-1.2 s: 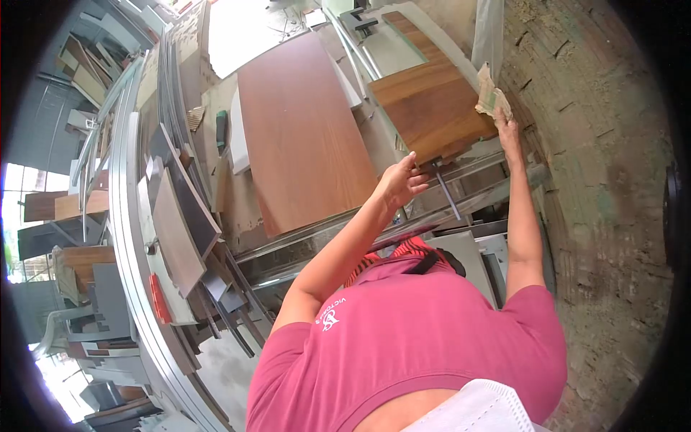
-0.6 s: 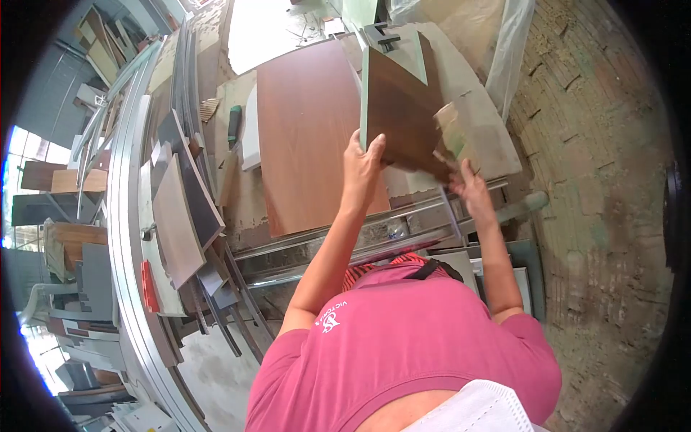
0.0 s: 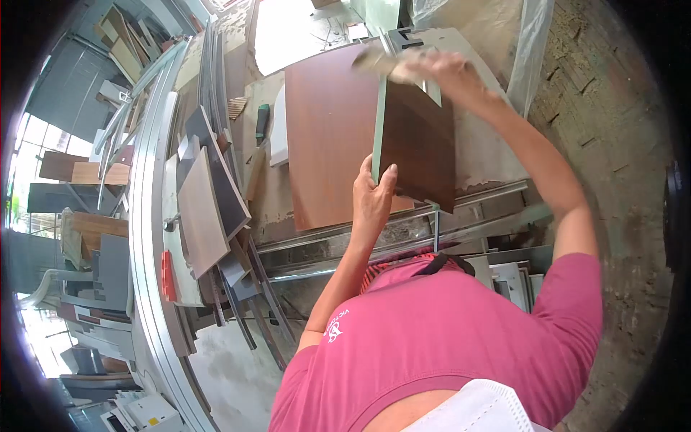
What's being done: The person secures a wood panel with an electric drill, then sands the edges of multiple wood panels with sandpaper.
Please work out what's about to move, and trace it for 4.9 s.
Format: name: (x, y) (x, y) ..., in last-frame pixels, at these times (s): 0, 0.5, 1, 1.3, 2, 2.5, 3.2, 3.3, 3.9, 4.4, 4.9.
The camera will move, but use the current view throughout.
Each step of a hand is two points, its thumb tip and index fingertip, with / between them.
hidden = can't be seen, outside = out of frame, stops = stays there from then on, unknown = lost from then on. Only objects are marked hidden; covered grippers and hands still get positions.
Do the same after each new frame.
L-shaped brown wood panel: (417, 140) (416, 141) (416, 145) (396, 162) (370, 214) (373, 202) (462, 156) (464, 153) (442, 156) (437, 163) (437, 163)
worn beige sandpaper: (387, 65) (445, 131) (460, 171) (432, 131) (454, 94) (444, 205) (538, 191) (555, 185) (424, 167) (371, 132) (280, 184)
large rectangular reddish-brown wood panel: (335, 138) (335, 138) (335, 138) (335, 138) (335, 138) (335, 138) (335, 138) (335, 138) (335, 138) (313, 155) (283, 180)
left hand: (395, 166)/(387, 155) (389, 166)/(385, 161) (365, 167)/(372, 164) (326, 183)/(334, 177) (297, 241)/(304, 233) (312, 238)/(319, 232) (429, 180)/(437, 177) (434, 178)/(443, 175) (413, 202)/(424, 205) (321, 211)/(330, 210) (335, 247)/(348, 248)
right hand: (426, 78)/(410, 73) (460, 166)/(448, 140) (472, 217)/(468, 185) (467, 153)/(448, 136) (459, 113)/(460, 103) (445, 217)/(448, 219) (543, 210)/(537, 209) (559, 210)/(552, 205) (449, 185)/(440, 170) (405, 138)/(387, 132) (301, 165)/(287, 171)

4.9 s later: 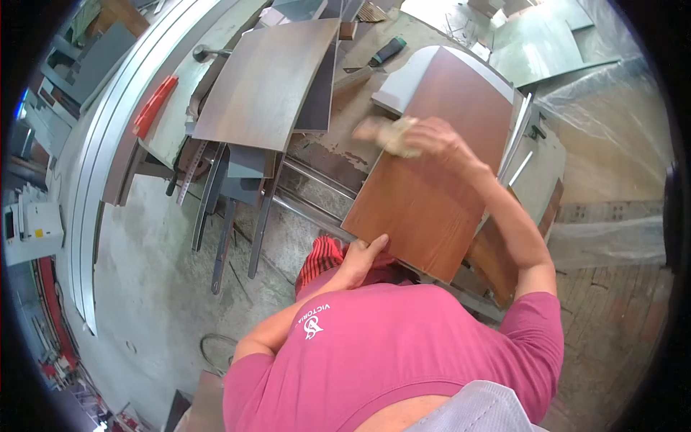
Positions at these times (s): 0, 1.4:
worn beige sandpaper: (391, 135) (413, 186)
large rectangular reddish-brown wood panel: (441, 162) (473, 144)
left hand: (385, 234)/(390, 242) (373, 185)/(397, 198)
right hand: (427, 143)/(411, 134) (441, 226)/(431, 212)

